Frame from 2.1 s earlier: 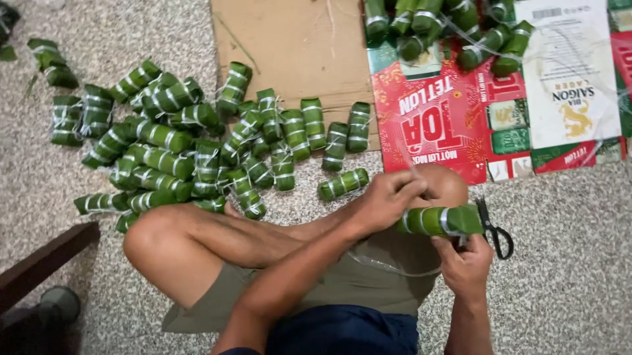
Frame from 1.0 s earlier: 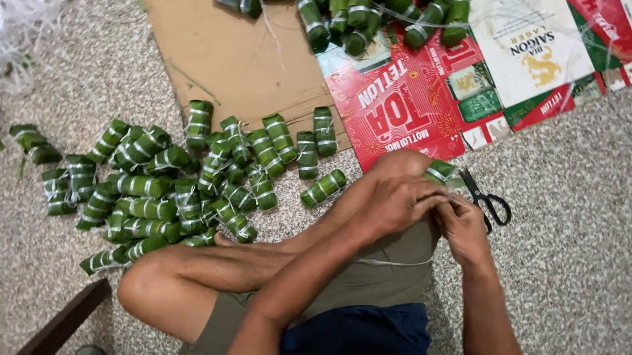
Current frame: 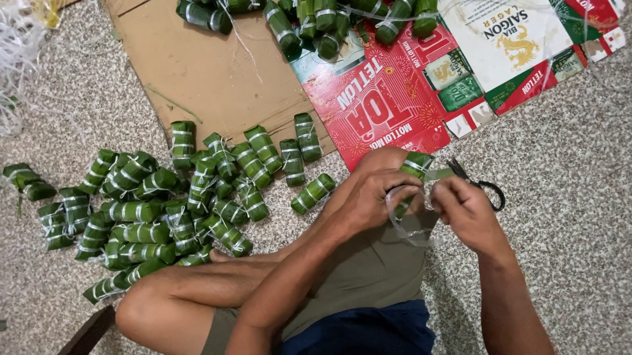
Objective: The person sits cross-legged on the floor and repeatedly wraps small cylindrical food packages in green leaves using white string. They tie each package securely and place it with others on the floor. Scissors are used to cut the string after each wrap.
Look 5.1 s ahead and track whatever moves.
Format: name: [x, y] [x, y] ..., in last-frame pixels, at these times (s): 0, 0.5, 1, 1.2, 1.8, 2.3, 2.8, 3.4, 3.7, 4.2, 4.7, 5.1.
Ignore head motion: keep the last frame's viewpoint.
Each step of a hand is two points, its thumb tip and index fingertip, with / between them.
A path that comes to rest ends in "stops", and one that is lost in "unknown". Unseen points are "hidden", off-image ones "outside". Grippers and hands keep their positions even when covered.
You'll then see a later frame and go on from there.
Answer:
green leaf-wrapped package: [409, 183] [412, 182] [413, 182] [411, 181] [402, 185] [409, 187] [424, 193] [415, 186] [413, 186] [405, 182] [395, 200] [390, 199]
white plastic string: [403, 222] [404, 217] [422, 224] [420, 220] [394, 225] [396, 227] [416, 196] [413, 179] [410, 182] [387, 175] [401, 208] [392, 208]
left hand: [416, 191]/[422, 187] [422, 192]/[423, 181] [421, 205]/[416, 191] [420, 200]/[416, 191] [398, 179]/[394, 177] [411, 187]/[409, 186] [428, 239]/[412, 203] [395, 162]/[387, 164] [389, 168]/[383, 171] [359, 160]/[364, 155] [406, 210]/[409, 196] [385, 207]/[388, 194]
right hand: [439, 188]/[431, 197] [430, 189]/[423, 198] [437, 177]/[426, 174] [423, 180]/[412, 171] [444, 192]/[450, 197] [422, 195]/[424, 197] [449, 189]/[443, 206] [436, 190]/[434, 206] [438, 193]/[432, 211] [417, 184]/[423, 202] [400, 191]/[416, 201] [400, 190]/[417, 202]

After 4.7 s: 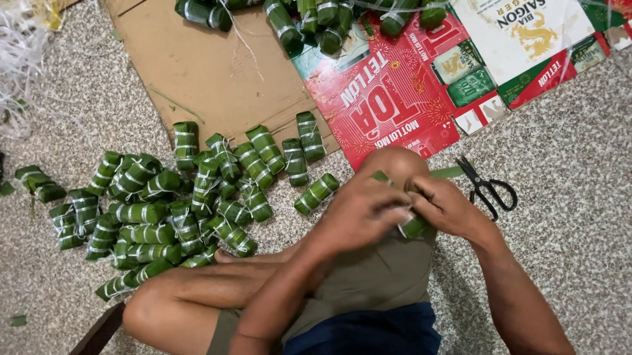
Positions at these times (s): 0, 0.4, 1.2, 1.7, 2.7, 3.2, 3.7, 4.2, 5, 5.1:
green leaf-wrapped package: [399, 204] [393, 202] [406, 192] [408, 192] [403, 194] [404, 193] [403, 192] [405, 193] [400, 190] [401, 190]
white plastic string: [405, 213] [395, 212] [378, 217] [427, 219] [451, 201] [416, 197] [404, 186] [410, 192] stops
left hand: [409, 217]/[412, 201] [388, 212]/[391, 198] [404, 197]/[406, 196] [417, 201]/[418, 192] [406, 200]/[408, 197] [409, 197]/[412, 197] [402, 202]/[402, 191] [403, 195]/[404, 192] [390, 195]/[387, 194] [389, 198]/[387, 196]
right hand: [404, 194]/[422, 204] [404, 193]/[422, 205] [416, 196]/[421, 209] [421, 196]/[438, 185] [536, 245]/[551, 210] [410, 204]/[409, 187] [412, 194]/[414, 194] [416, 193]/[417, 190] [419, 193]/[420, 189] [419, 196]/[423, 193]

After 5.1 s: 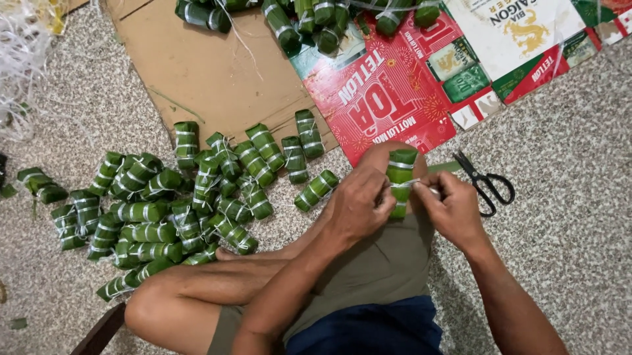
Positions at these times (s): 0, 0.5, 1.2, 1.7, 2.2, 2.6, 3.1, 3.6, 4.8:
green leaf-wrapped package: [399, 183] [396, 182] [281, 189] [223, 192] [232, 201] [238, 207] [247, 216] stops
black scissors: [481, 180] [479, 181] [469, 150] [471, 112] [473, 82] [440, 156] [454, 145] stops
white plastic string: [409, 183] [424, 194] [188, 188] [201, 188] [212, 222] [282, 230] [301, 227] [296, 205] [316, 221]
left hand: [387, 191]/[385, 189] [401, 184]/[408, 178] [186, 187]/[202, 178] [183, 185]/[187, 183] [210, 198]/[211, 194] [298, 212]/[295, 211] [299, 241]/[300, 239] [284, 204]/[287, 201] [305, 224]/[306, 220]
right hand: [417, 189]/[421, 186] [487, 182]/[495, 184] [455, 174]/[461, 136] [240, 211]/[236, 173] [448, 102]/[465, 94] [381, 181]/[392, 147] [310, 226]/[322, 217] [305, 217]/[306, 196] [319, 216]/[321, 210]

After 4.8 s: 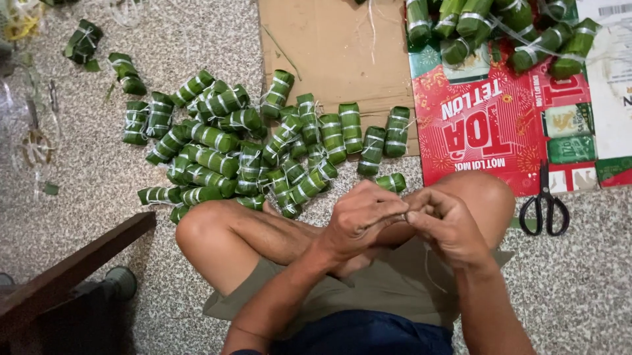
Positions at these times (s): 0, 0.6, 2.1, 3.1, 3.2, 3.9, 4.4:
white plastic string: [407, 217] [403, 210] [431, 238] [462, 211] [456, 222] [433, 212] [449, 203]
left hand: [403, 215]/[407, 212] [397, 208]/[391, 208] [393, 212]/[400, 197] [441, 238]/[444, 239] [440, 244]/[448, 246] [419, 213]/[425, 208] [358, 168]/[361, 175]
right hand: [405, 213]/[408, 209] [403, 207]/[401, 204] [475, 194]/[470, 202] [541, 241]/[556, 218] [474, 230]/[477, 191] [453, 209]/[444, 207] [602, 224]/[598, 224]

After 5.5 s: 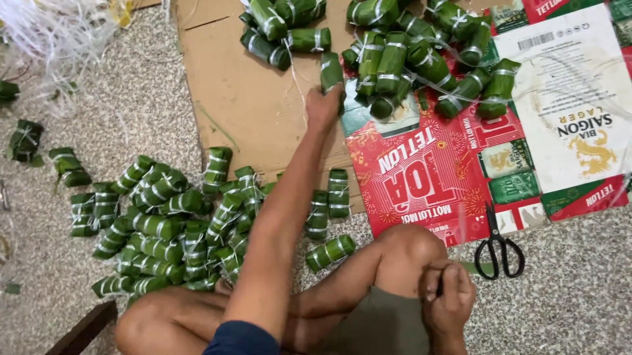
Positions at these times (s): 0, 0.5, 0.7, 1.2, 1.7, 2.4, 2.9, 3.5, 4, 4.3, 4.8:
green leaf-wrapped package: [332, 79] [362, 260] [350, 290] [328, 310] [272, 326] [297, 351] [410, 315] [427, 333] [425, 319] [426, 315] [431, 318]
white plastic string: hidden hidden hidden hidden [327, 318] [335, 297] [406, 304] [405, 304] [405, 304] [420, 309] [449, 318]
left hand: [340, 86]/[335, 90] [354, 288]/[365, 243] [347, 319]/[351, 263] [321, 347]/[320, 281] [304, 312]/[292, 275] [319, 350]/[312, 300] [396, 333]/[399, 309] [431, 265]/[434, 268] [413, 246]/[414, 246] [399, 247]/[403, 249] [444, 314]/[445, 309]
right hand: [450, 265]/[433, 270] [394, 244]/[394, 261] [373, 269]/[361, 274] [371, 276]/[357, 266] [345, 338]/[342, 328] [340, 297]/[337, 292] [420, 303]/[419, 295] [405, 317]/[422, 310] [411, 310]/[419, 325] [418, 305]/[423, 316] [435, 301]/[427, 308]

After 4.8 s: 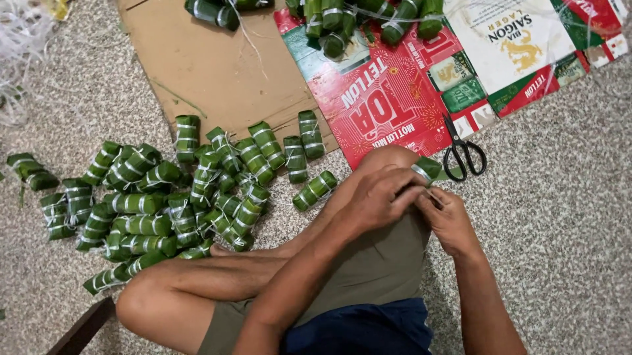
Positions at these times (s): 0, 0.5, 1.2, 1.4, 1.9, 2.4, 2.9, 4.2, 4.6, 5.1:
green leaf-wrapped package: [410, 184] [416, 183] [418, 184] [415, 188] [414, 184] [418, 189] [418, 195] [416, 190] stops
white plastic string: [429, 195] [430, 192] [431, 188] [414, 202] [422, 198] [429, 194] [416, 198] [425, 195] [417, 195] [426, 213]
left hand: [423, 190]/[423, 185] [433, 196]/[437, 189] [422, 189]/[430, 187] [421, 189]/[428, 185] [426, 204]/[423, 201] [416, 189]/[424, 194] [412, 192]/[411, 194] [420, 198]/[422, 193] [421, 193]/[420, 187] [425, 203]/[416, 200]
right hand: [415, 189]/[409, 199] [453, 193]/[453, 195] [431, 191]/[436, 190] [422, 199]/[418, 203] [428, 187]/[421, 175] [434, 197]/[433, 206] [427, 207]/[430, 220] [433, 192]/[428, 193] [417, 198]/[420, 202] [420, 188]/[415, 180]

